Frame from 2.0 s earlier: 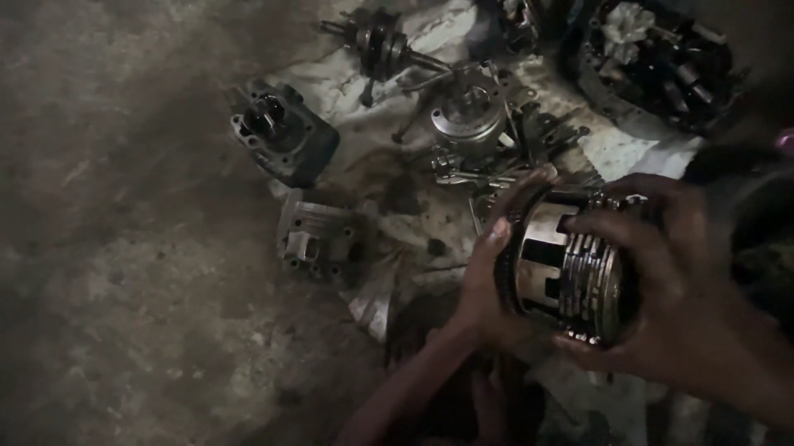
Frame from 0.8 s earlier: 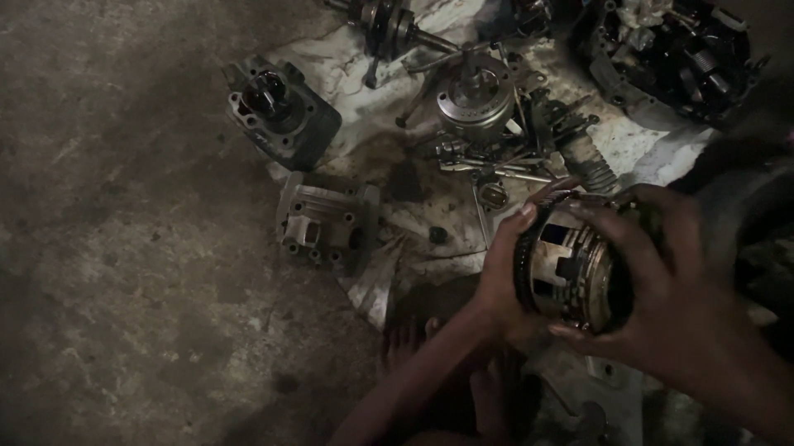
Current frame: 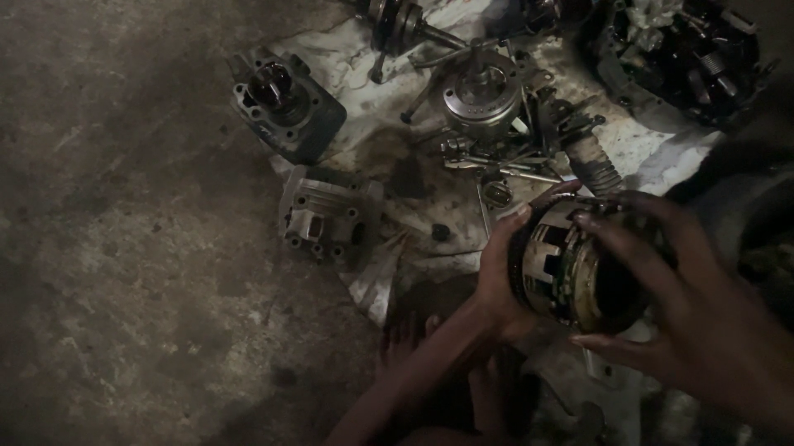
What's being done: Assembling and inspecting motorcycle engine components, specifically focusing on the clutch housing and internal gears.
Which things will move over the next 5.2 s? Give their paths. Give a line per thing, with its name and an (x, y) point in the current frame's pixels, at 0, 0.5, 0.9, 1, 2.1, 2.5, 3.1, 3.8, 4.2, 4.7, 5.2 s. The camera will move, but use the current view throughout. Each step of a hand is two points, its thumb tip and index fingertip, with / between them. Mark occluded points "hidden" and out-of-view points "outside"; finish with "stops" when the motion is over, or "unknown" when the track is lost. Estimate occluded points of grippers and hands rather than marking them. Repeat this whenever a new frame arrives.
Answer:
round clutch assembly with brass-colored plate: (578, 264) (573, 262) (565, 259) (560, 259) (563, 261) (569, 263) (576, 273) (572, 289) (571, 293) (564, 288) (560, 278)
left hand: (520, 207)/(575, 198) (518, 209)/(569, 209) (513, 208)/(563, 201) (515, 210)/(559, 193) (523, 218)/(569, 186) (531, 223)/(573, 201) (537, 239)/(576, 197) (535, 248)/(582, 204) (537, 251)/(589, 209) (530, 247)/(578, 212) (520, 231)/(569, 223)
right hand: (588, 349)/(585, 211) (580, 344)/(576, 209) (571, 341)/(569, 204) (566, 338)/(575, 204) (566, 298)/(588, 215) (569, 295)/(624, 201) (578, 294)/(603, 229) (614, 289)/(603, 227) (609, 309)/(603, 236) (592, 283)/(597, 226) (571, 239)/(594, 168)

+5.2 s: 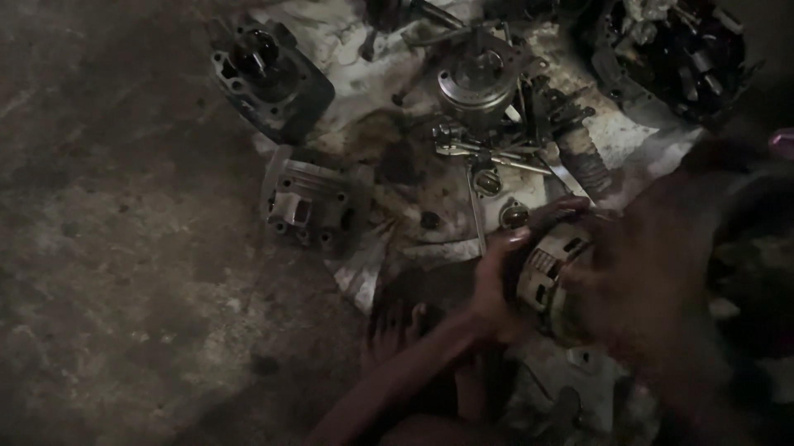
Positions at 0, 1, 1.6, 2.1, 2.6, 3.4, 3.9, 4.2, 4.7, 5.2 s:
round clutch assembly with brass-colored plate: (558, 280) (537, 256) (539, 252) (542, 254) (542, 256) (552, 268) (539, 264) (539, 260) (533, 267) (449, 255)
left hand: (518, 232)/(565, 225) (487, 217)/(513, 215) (513, 224)/(531, 197) (511, 229)/(536, 200) (512, 233)/(533, 200) (490, 227)/(527, 227) (477, 226)/(520, 230) (484, 223)/(497, 223) (514, 268)/(501, 236) (432, 259)/(413, 235)
right hand: (576, 242)/(603, 172) (587, 215)/(557, 211) (566, 311)/(588, 208) (561, 331)/(587, 213) (561, 329)/(583, 212) (616, 306)/(643, 243) (587, 235)/(559, 211) (568, 247)/(554, 226) (552, 257)/(542, 240) (457, 222)/(445, 208)

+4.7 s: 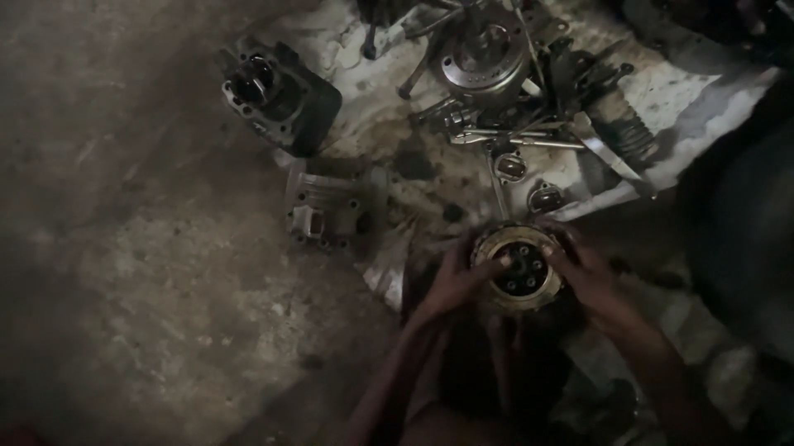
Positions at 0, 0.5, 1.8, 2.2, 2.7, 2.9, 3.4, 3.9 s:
round clutch assembly with brass-colored plate: (517, 266) (429, 263) (429, 235) (434, 216) (445, 201) (442, 203) (440, 213) (425, 200)
left hand: (506, 264)/(496, 227) (417, 264)/(402, 237) (417, 234)/(410, 212) (412, 216)/(406, 201) (432, 208)/(446, 204) (438, 220)/(428, 213) (432, 262)/(398, 231) (445, 258)/(427, 224)
right hand: (549, 247)/(541, 226) (452, 215)/(439, 202) (461, 254)/(430, 232) (469, 228)/(474, 188) (466, 204)/(478, 182) (467, 205)/(482, 181) (465, 218)/(480, 192) (586, 241)/(587, 235)

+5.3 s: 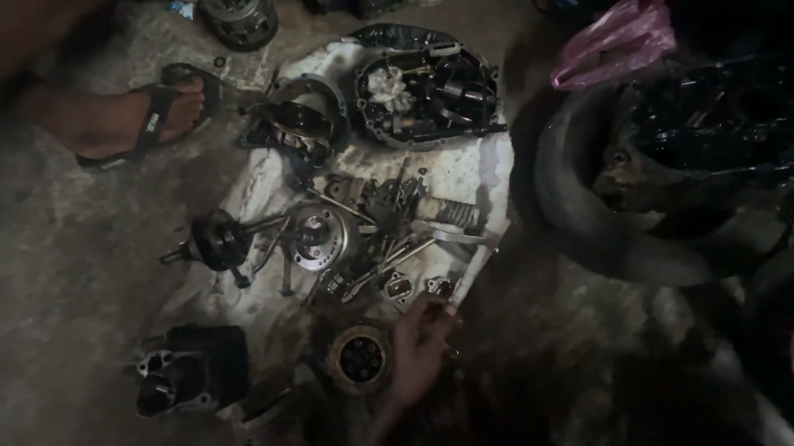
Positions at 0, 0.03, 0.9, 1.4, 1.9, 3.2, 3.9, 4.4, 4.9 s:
long gear shift shaft with lever arm: (459, 134) (459, 134) (458, 127) (466, 156) (516, 182) (424, 183) stops
left hand: (451, 313)/(450, 310) (449, 310)/(449, 308) (354, 388)/(353, 370) (489, 228)/(471, 210) (502, 245)/(494, 244) (445, 258)/(437, 235) (458, 209)/(451, 197) (409, 243)/(406, 232) (348, 344)/(310, 317)
right hand: (583, 304)/(585, 290) (589, 298)/(592, 283) (509, 135)/(490, 121) (532, 176)/(497, 199) (529, 179)/(514, 201) (464, 97)/(473, 92) (510, 80)/(500, 85) (449, 109)/(454, 99) (441, 219)/(440, 209)

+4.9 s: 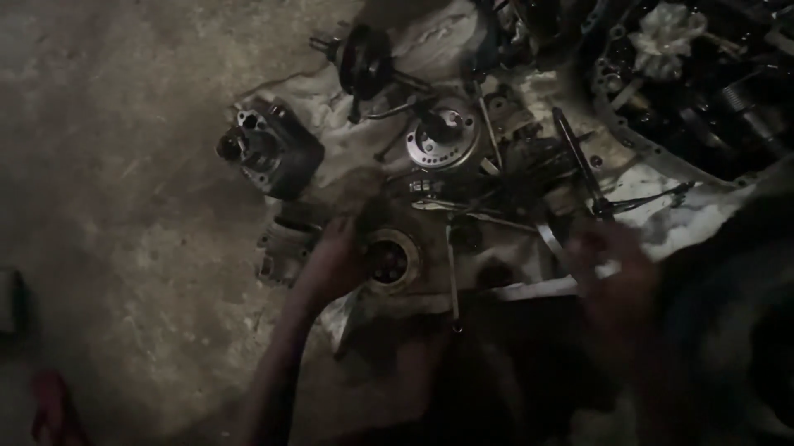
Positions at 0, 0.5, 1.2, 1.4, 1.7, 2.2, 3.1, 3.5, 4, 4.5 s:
round clutch assembly with brass-colored plate: (388, 260) (395, 275) (664, 60) (677, 44) (679, 34) (672, 52) stops
left hand: (382, 256)/(372, 204) (406, 242)/(405, 224) (652, 68)/(641, 43) (685, 33)/(641, 15) (695, 12)/(641, 6) (488, 30)/(470, 39) (284, 294)/(244, 251) (281, 296)/(294, 234) (260, 287)/(277, 233) (215, 362)/(201, 266)
right hand: (575, 241)/(585, 227) (469, 324)/(471, 305) (515, 330)/(515, 323) (517, 330)/(517, 325) (517, 330)/(519, 324) (521, 326)/(525, 317) (532, 307)/(536, 304) (523, 325)/(527, 323) (560, 375)/(562, 366) (504, 379)/(517, 368)

